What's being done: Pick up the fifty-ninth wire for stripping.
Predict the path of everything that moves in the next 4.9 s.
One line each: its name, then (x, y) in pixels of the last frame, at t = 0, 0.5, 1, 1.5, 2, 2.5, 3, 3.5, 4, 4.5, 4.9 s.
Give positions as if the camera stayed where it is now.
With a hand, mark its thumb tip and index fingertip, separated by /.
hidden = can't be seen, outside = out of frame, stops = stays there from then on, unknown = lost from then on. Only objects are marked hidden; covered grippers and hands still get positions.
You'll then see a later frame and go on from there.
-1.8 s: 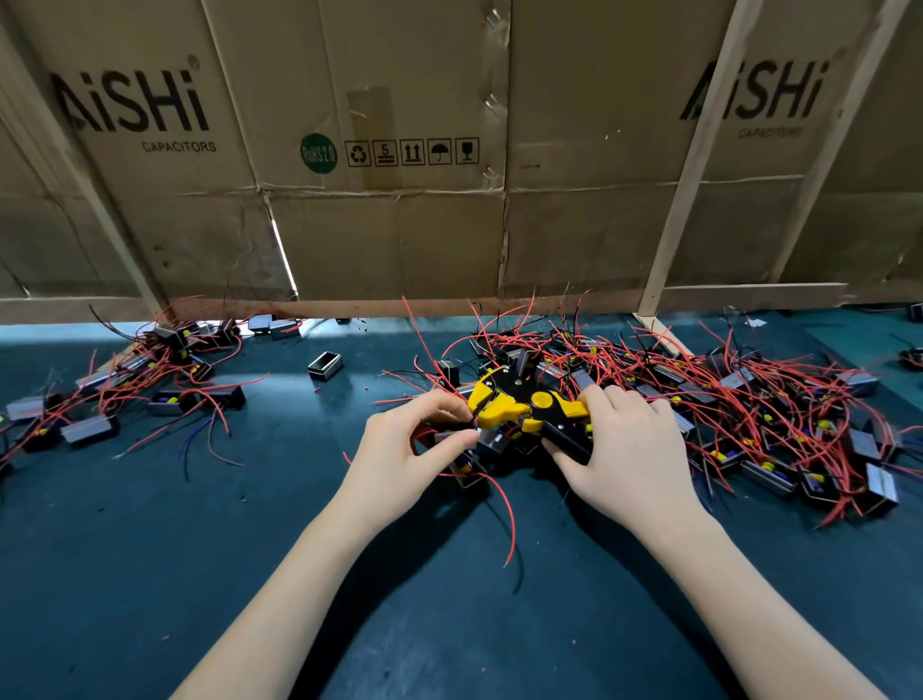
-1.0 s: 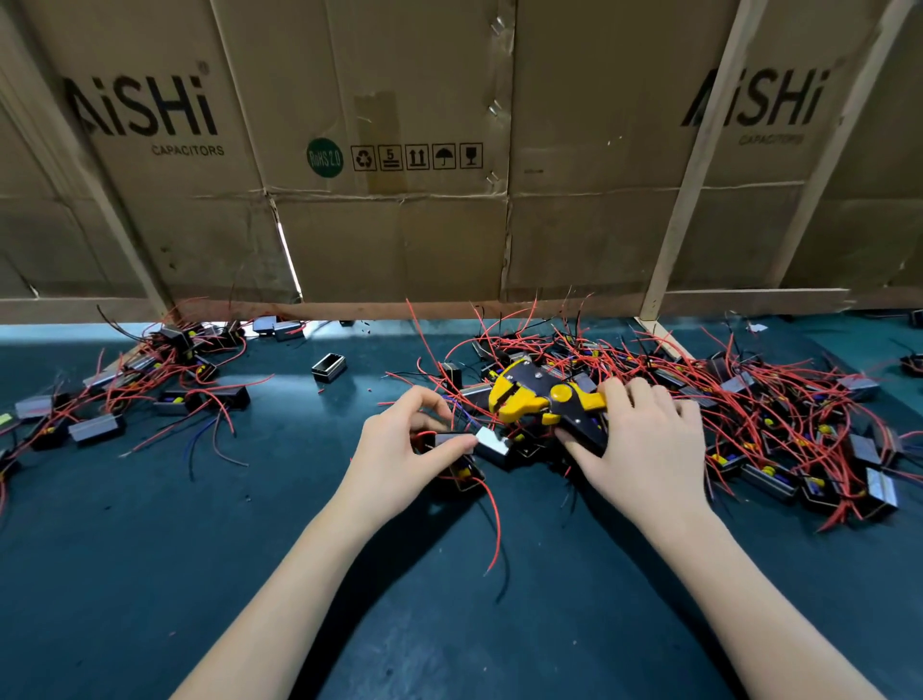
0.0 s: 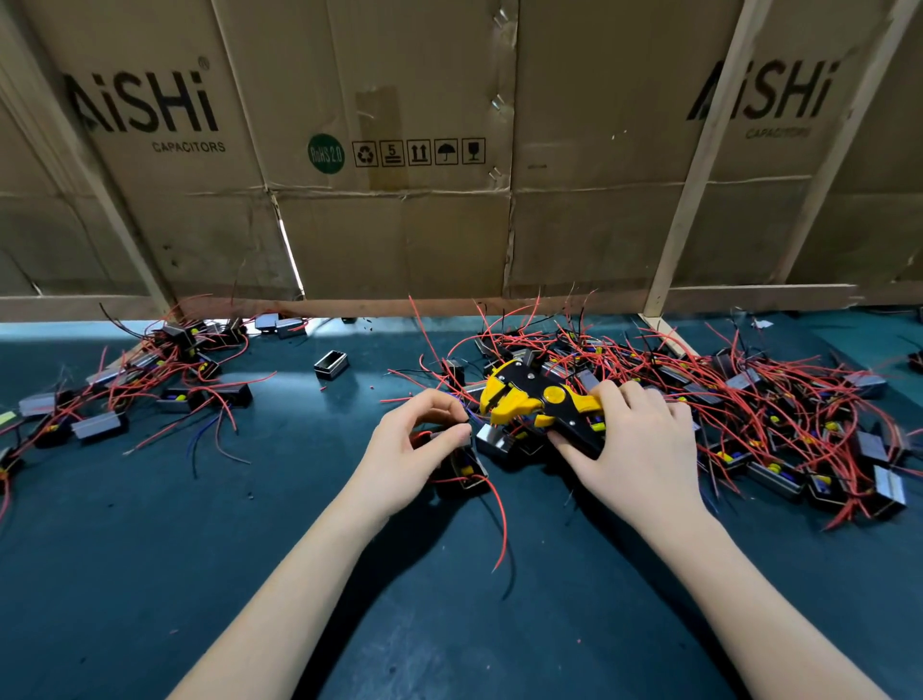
yellow and black wire stripper: (548, 401) (537, 402) (535, 409) (558, 390) (582, 385) (583, 382) (590, 373) (586, 374) (542, 389) (546, 394) (530, 398)
black capacitor with red wires: (463, 478) (466, 470) (463, 465) (494, 434) (495, 416) (495, 416) (495, 416) (495, 416) hidden hidden hidden
black capacitor with red wires: hidden hidden hidden hidden (450, 449) (456, 459) (461, 465) (438, 449) (467, 446) (455, 436) (457, 452)
left hand: (465, 431)/(464, 427) (476, 428)/(469, 429) (479, 432)/(461, 426) (469, 466)/(478, 432) (465, 430)/(473, 433) (460, 431)/(459, 445) (466, 442)/(469, 447) (445, 435)/(455, 415) (502, 448)/(500, 423) (481, 439)/(475, 421) (471, 408)/(458, 422)
right hand: (555, 435)/(602, 402) (554, 438)/(599, 400) (564, 451)/(597, 424) (564, 423)/(610, 393) (587, 418)/(633, 394) (591, 417)/(634, 404) (606, 412)/(651, 375) (616, 410)/(651, 364) (570, 430)/(604, 381) (574, 433)/(604, 388) (563, 437)/(588, 389)

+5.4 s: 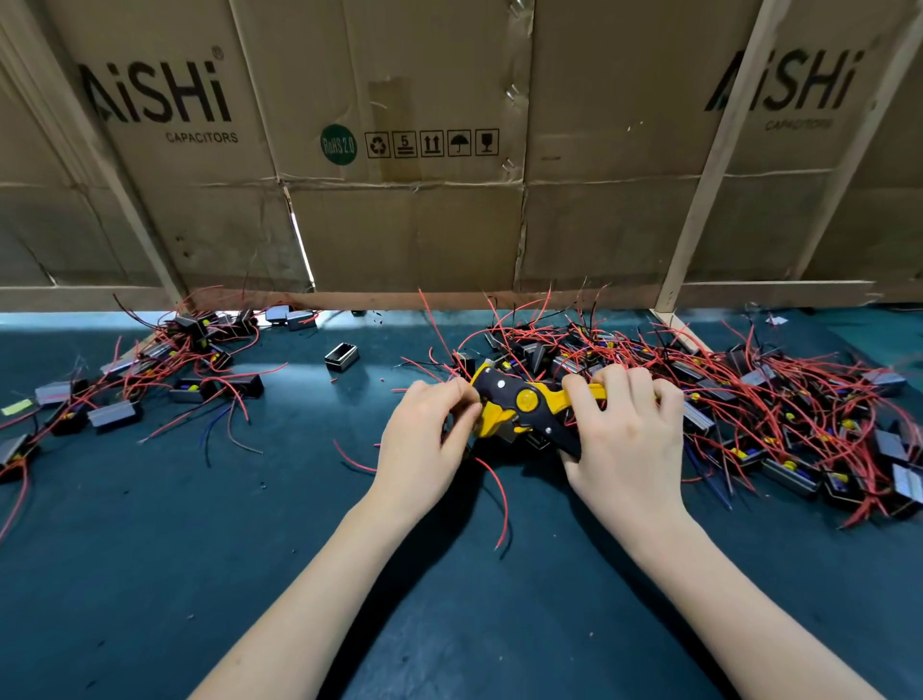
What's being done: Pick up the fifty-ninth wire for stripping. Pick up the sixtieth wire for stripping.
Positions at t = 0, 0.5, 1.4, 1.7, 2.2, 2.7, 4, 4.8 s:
yellow and black wire stripper: (525, 406) (534, 404) (616, 365) (623, 363) (625, 364) (630, 357) (567, 392) (562, 394)
black capacitor with red wires: (461, 440) (483, 456) (453, 442) (453, 442) (453, 442) hidden hidden hidden
black capacitor with yellow spot and red wires: (187, 390) (187, 390) (187, 390) (290, 445) (472, 544) (462, 537) (482, 473) (475, 469)
left hand: (474, 406)/(475, 416) (506, 407)/(507, 418) (254, 409)/(255, 387) (229, 356)/(222, 335) (418, 435)/(403, 476) (478, 509)/(487, 490) (495, 428)/(493, 459) (486, 428)/(487, 437)
right hand: (575, 450)/(585, 392) (573, 457)/(590, 402) (615, 404)/(658, 376) (618, 403)/(664, 373) (621, 403)/(667, 377) (616, 387)/(666, 368) (576, 423)/(618, 393) (580, 425)/(621, 399)

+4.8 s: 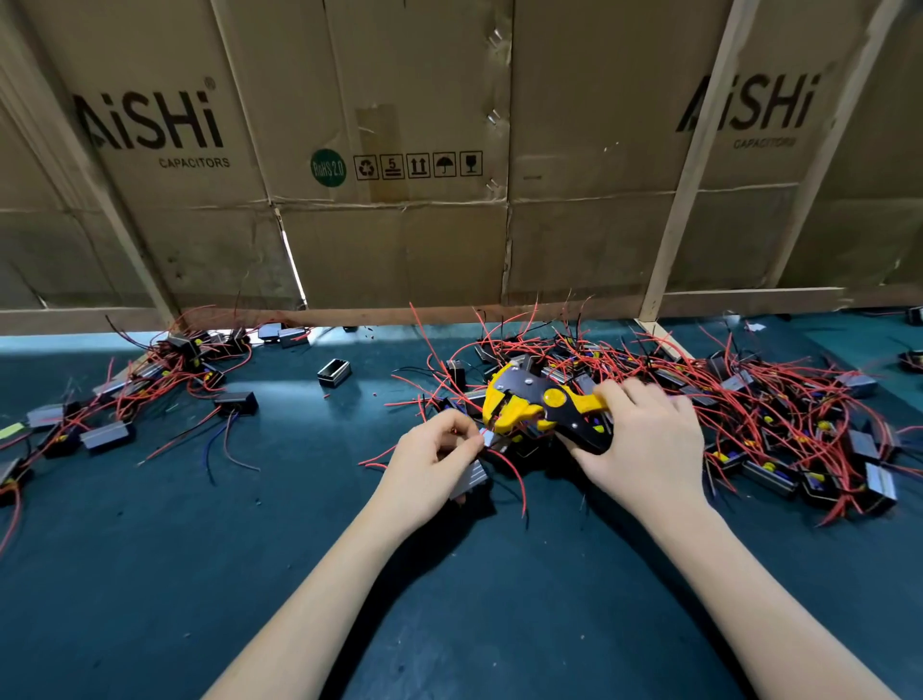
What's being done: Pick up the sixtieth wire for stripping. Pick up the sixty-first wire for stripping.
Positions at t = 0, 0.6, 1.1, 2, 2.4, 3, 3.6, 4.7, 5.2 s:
yellow and black wire stripper: (549, 404) (555, 396) (550, 405) (540, 410) (549, 396) (577, 381) (617, 350) (623, 348) (615, 354)
black capacitor with yellow spot and red wires: (467, 479) (459, 466) (454, 458) (463, 460) (464, 455) (425, 395) stops
black capacitor with red and blue wires: (236, 403) (236, 403) (236, 403) (236, 403) (236, 403) (236, 403) (275, 411) (313, 387) (413, 454)
left hand: (477, 439)/(477, 447) (470, 424)/(477, 456) (454, 414)/(464, 444) (459, 422)/(460, 448) (471, 429)/(469, 432) (392, 387)/(380, 340) (266, 420)/(273, 425) (311, 369)/(313, 369) (428, 408)/(440, 398)
right hand: (567, 433)/(606, 407) (563, 428)/(608, 401) (559, 440)/(604, 402) (546, 438)/(586, 421) (562, 427)/(605, 399) (573, 408)/(623, 389) (600, 382)/(649, 363) (607, 379)/(654, 365) (593, 384)/(635, 376)

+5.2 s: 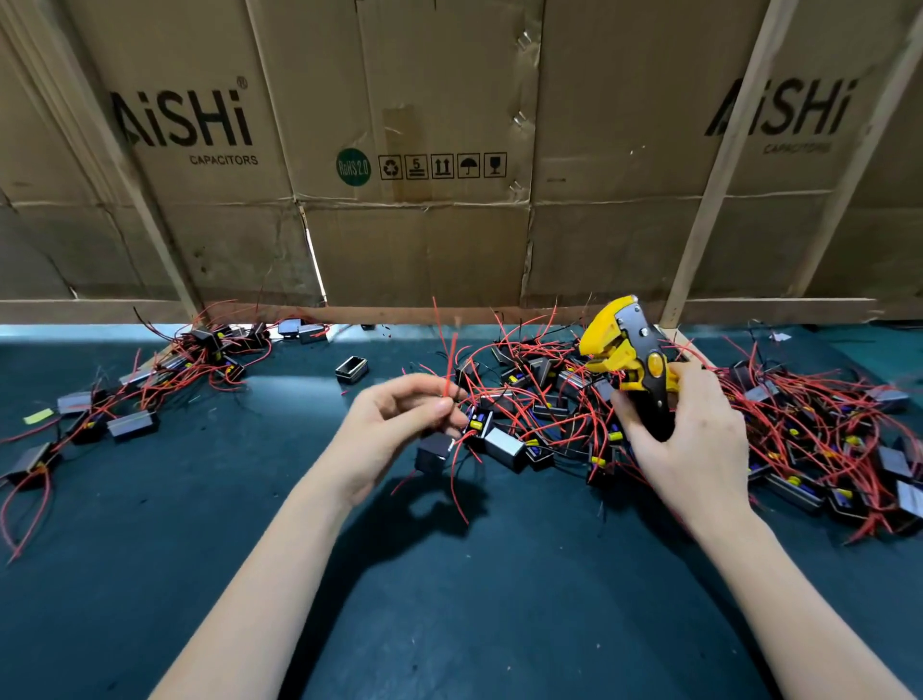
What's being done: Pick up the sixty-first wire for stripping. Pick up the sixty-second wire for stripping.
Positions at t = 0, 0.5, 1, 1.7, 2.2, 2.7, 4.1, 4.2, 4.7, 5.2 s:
yellow and black wire stripper: (637, 359) (581, 401) (571, 402) (561, 408) (571, 405) (611, 390) (609, 390) (609, 391) stops
black capacitor with red and blue wires: (434, 453) (462, 467) (465, 469) (468, 472) (473, 475) (468, 483) (476, 493) (478, 478) (488, 462) (488, 462)
left hand: (448, 408)/(460, 399) (488, 423)/(483, 431) (494, 430)/(489, 436) (490, 431)/(482, 442) (496, 429)/(497, 444) (499, 430)/(505, 461) (464, 429)/(456, 458) (459, 430)/(465, 435) (247, 366)/(229, 347) (270, 332)/(265, 355)
right hand: (615, 389)/(657, 383) (585, 433)/(632, 415) (572, 432)/(620, 407) (568, 439)/(613, 403) (579, 439)/(624, 411) (606, 418)/(653, 409) (607, 424)/(650, 398) (606, 425)/(650, 400) (598, 427)/(639, 401) (598, 423)/(638, 402)

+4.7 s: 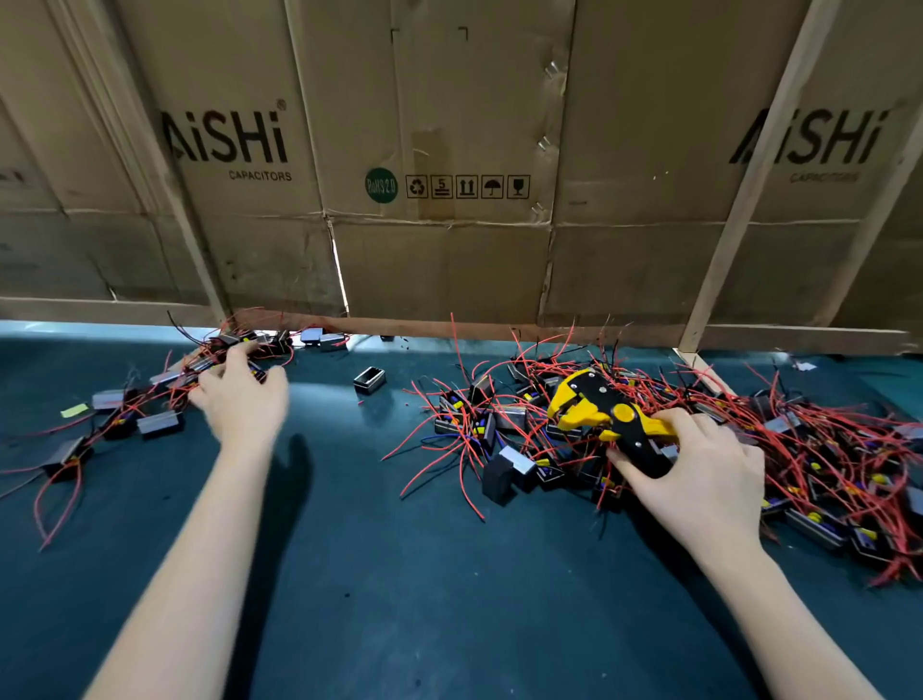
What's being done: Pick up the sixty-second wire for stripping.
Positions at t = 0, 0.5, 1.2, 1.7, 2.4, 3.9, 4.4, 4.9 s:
yellow and black wire stripper: (614, 417) (617, 413) (615, 416) (621, 414) (632, 398) (578, 420) (591, 422) (577, 426)
black capacitor with yellow spot and red wires: hidden hidden (479, 493) (444, 500) (453, 464) (476, 455) (477, 460) (509, 471)
left hand: (271, 373)/(254, 353) (294, 341)/(288, 363) (458, 425)/(480, 422) (423, 428)/(408, 426) (459, 446)/(461, 450) (499, 431)/(493, 447) (500, 441)/(492, 457) (506, 451)/(498, 462)
right hand: (612, 450)/(654, 426) (612, 447)/(653, 427) (608, 448)/(648, 429) (613, 447)/(651, 427) (618, 426)/(664, 414) (583, 461)/(628, 446) (594, 456)/(643, 429) (582, 458)/(631, 430)

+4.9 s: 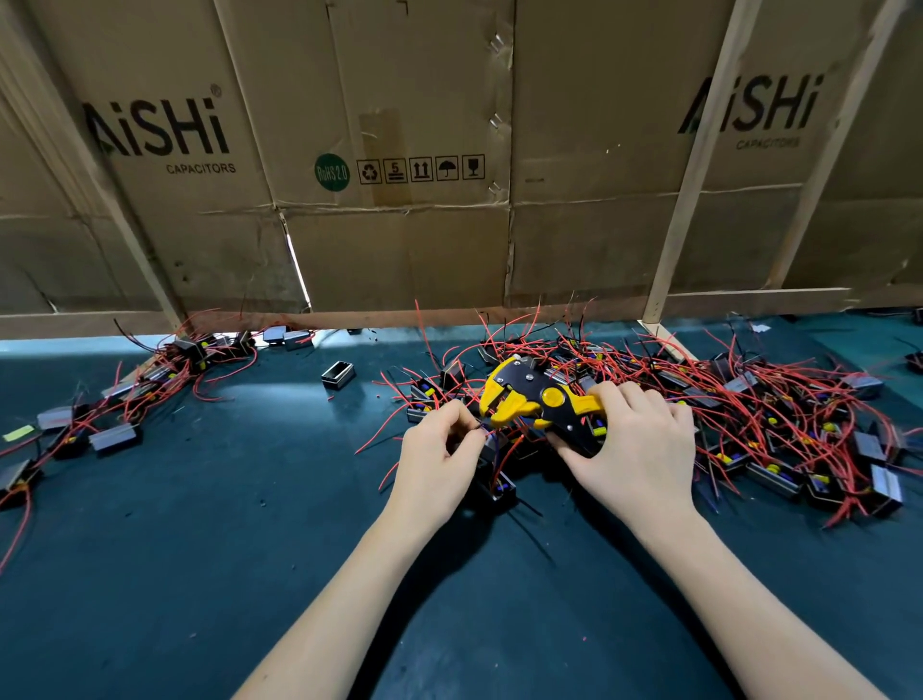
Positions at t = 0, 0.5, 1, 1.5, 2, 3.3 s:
yellow and black wire stripper: (547, 403) (539, 408) (536, 410) (546, 403) (543, 408) (636, 344)
black capacitor with yellow spot and red wires: (483, 453) (483, 461) (482, 461) (482, 456) (481, 460) (472, 429)
black capacitor with red and dark wires: (498, 491) (498, 491) (498, 491) (498, 491) (498, 491) (512, 439)
left hand: (477, 433)/(471, 445) (473, 439)/(470, 448) (471, 441)/(468, 449) (476, 430)/(474, 447) (475, 434)/(470, 447) (480, 430)/(493, 397)
right hand: (553, 434)/(599, 402) (554, 440)/(592, 418) (560, 446)/(594, 425) (564, 436)/(599, 409) (561, 448)/(598, 429) (609, 375)/(630, 370)

